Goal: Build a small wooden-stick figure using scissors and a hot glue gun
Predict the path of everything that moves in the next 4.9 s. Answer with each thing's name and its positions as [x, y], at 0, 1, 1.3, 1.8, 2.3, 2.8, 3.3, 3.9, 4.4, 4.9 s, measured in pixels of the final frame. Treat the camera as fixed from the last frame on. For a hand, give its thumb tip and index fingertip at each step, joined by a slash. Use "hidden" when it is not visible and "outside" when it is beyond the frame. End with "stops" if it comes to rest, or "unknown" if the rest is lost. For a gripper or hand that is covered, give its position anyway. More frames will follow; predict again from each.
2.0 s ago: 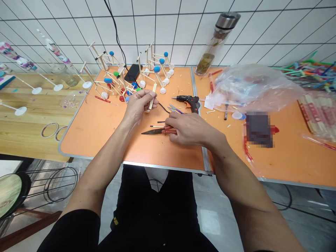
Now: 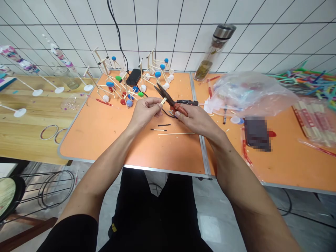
right hand: [175, 112]/[170, 112] [174, 111]/[170, 113] [174, 111]/[171, 114] [172, 111]/[176, 118] [172, 112]/[172, 117] [172, 112]/[177, 120] [174, 114]/[175, 118] [172, 113]/[175, 117] [172, 112]/[175, 115] [171, 112]/[180, 117]

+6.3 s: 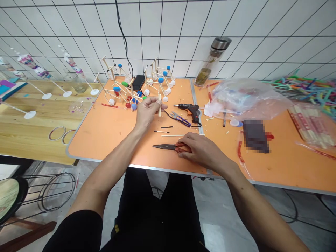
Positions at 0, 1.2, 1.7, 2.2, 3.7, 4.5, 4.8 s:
flat wooden stick piece: [160, 105] [170, 108] [177, 108] [186, 102] [178, 106] stops
thin stick with black ends: [162, 132] [162, 132] [162, 132] [162, 132] [167, 109] stops
left hand: [165, 97]/[160, 101] [169, 102]/[165, 108] [171, 106]/[166, 112] [163, 119]/[163, 121] [172, 108]/[167, 108] stops
right hand: [180, 151]/[179, 146] [171, 115]/[174, 112] [176, 107]/[179, 106] [186, 97]/[191, 103] [178, 102]/[181, 105] stops

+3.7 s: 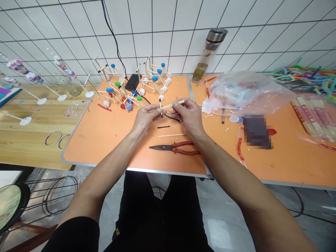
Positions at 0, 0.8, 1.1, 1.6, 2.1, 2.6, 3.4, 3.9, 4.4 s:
flat wooden stick piece: [173, 105] [174, 105] [174, 105] [174, 105] [171, 110] [179, 104] [165, 112] [165, 114] [164, 115]
left hand: [166, 108]/[162, 107] [166, 107]/[162, 108] [166, 106]/[162, 108] [167, 106]/[162, 108] [163, 104]/[158, 107] [166, 106]/[161, 109] [164, 107]/[160, 110] [163, 112]/[161, 114] [164, 113]/[161, 115]
right hand: [172, 101]/[176, 104] [171, 101]/[174, 105] [171, 101]/[174, 104] [171, 100]/[173, 105] [166, 109]/[171, 118] [173, 101]/[177, 106] [163, 111]/[169, 113] [161, 114]/[165, 117] [161, 115]/[165, 118]

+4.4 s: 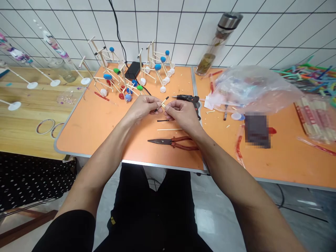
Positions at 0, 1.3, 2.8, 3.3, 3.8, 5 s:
flat wooden stick piece: [165, 107] [166, 108] [166, 110] [170, 117] [167, 109] [180, 99]
left hand: [166, 105]/[161, 107] [164, 105]/[161, 108] [165, 106]/[164, 109] [171, 109]/[165, 114] [165, 95]/[158, 100] [168, 105]/[166, 104]
right hand: [162, 107]/[166, 110] [162, 109]/[166, 111] [161, 109]/[166, 112] [160, 108]/[167, 109] [161, 109]/[167, 109] [173, 97]/[180, 98]

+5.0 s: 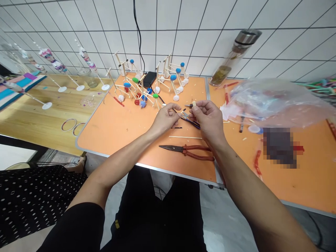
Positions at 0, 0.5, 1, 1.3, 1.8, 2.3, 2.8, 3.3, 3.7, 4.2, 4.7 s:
flat wooden stick piece: [195, 108] [185, 115] [183, 119] [182, 117] [182, 117] [183, 119] [180, 121] [176, 120] [177, 118] [176, 116] [177, 119]
thin stick with black ends: [179, 112] [181, 112] [179, 113] [179, 112] [179, 110] [182, 111] [192, 106] [185, 110] [183, 110] [184, 106] [183, 107]
left hand: [182, 113]/[181, 111] [181, 111]/[181, 111] [190, 110]/[181, 114] [185, 111]/[181, 114] [187, 107]/[178, 110] [183, 108]/[178, 110] [182, 110]/[178, 112] [184, 114]/[181, 114] [184, 114]/[181, 114] [183, 112]/[180, 112] [186, 115]/[184, 112]
right hand: [189, 106]/[195, 107] [179, 113]/[189, 113] [177, 115]/[187, 116] [176, 115]/[185, 117] [181, 113]/[184, 111] [180, 115]/[185, 116] [194, 110]/[199, 108] [186, 113]/[190, 112] [184, 114]/[186, 114] [188, 112]/[189, 112] [187, 112]/[187, 113]

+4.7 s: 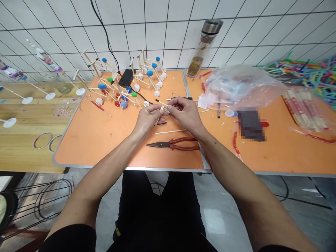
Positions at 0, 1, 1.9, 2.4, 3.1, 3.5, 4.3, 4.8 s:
flat wooden stick piece: [160, 116] [160, 115] [160, 117] [160, 117] [151, 109] [151, 106] [105, 86] [110, 83]
thin stick with black ends: [163, 104] [161, 105] [162, 106] [161, 106] [165, 119] [163, 129] stops
left hand: [166, 111]/[165, 109] [167, 110]/[165, 109] [169, 109]/[164, 110] [171, 109]/[165, 110] [157, 99]/[151, 100] [156, 98]/[152, 99] [110, 79]/[106, 81] [117, 80]/[110, 83]
right hand: [167, 108]/[168, 108] [167, 109]/[166, 110] [168, 108]/[166, 110] [167, 109]/[166, 109] [172, 118]/[171, 120] [170, 126]/[170, 129] stops

